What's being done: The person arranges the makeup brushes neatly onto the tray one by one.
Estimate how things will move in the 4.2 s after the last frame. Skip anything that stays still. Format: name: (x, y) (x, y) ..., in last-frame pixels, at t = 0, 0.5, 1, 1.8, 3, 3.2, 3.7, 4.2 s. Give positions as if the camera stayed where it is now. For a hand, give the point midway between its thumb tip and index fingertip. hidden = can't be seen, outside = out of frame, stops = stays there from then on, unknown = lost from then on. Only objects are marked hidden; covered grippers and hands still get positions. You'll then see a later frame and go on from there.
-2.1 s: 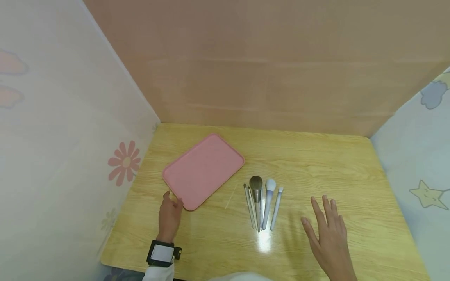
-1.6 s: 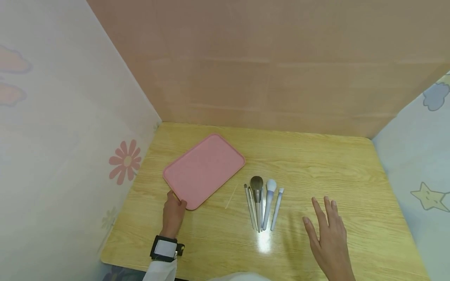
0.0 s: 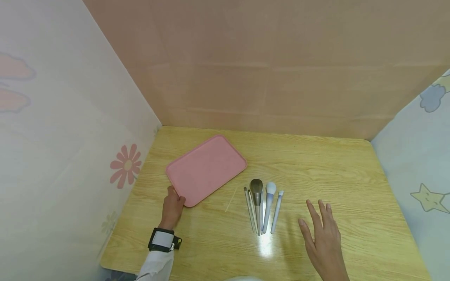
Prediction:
pink rectangular tray: (206, 170) (208, 168) (209, 166) (209, 165) (212, 164) (213, 163) (215, 162) (218, 160)
left hand: (180, 195) (180, 190) (180, 187) (180, 190) (182, 185) (183, 184) (185, 181) (187, 179)

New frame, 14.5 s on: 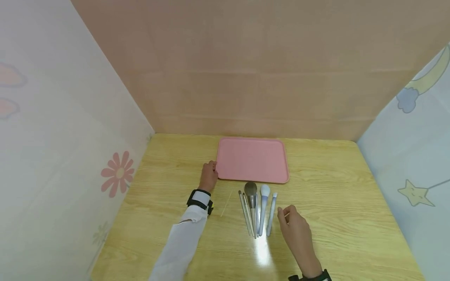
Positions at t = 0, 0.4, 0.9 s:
right hand: (285, 215) (278, 219) (276, 223)

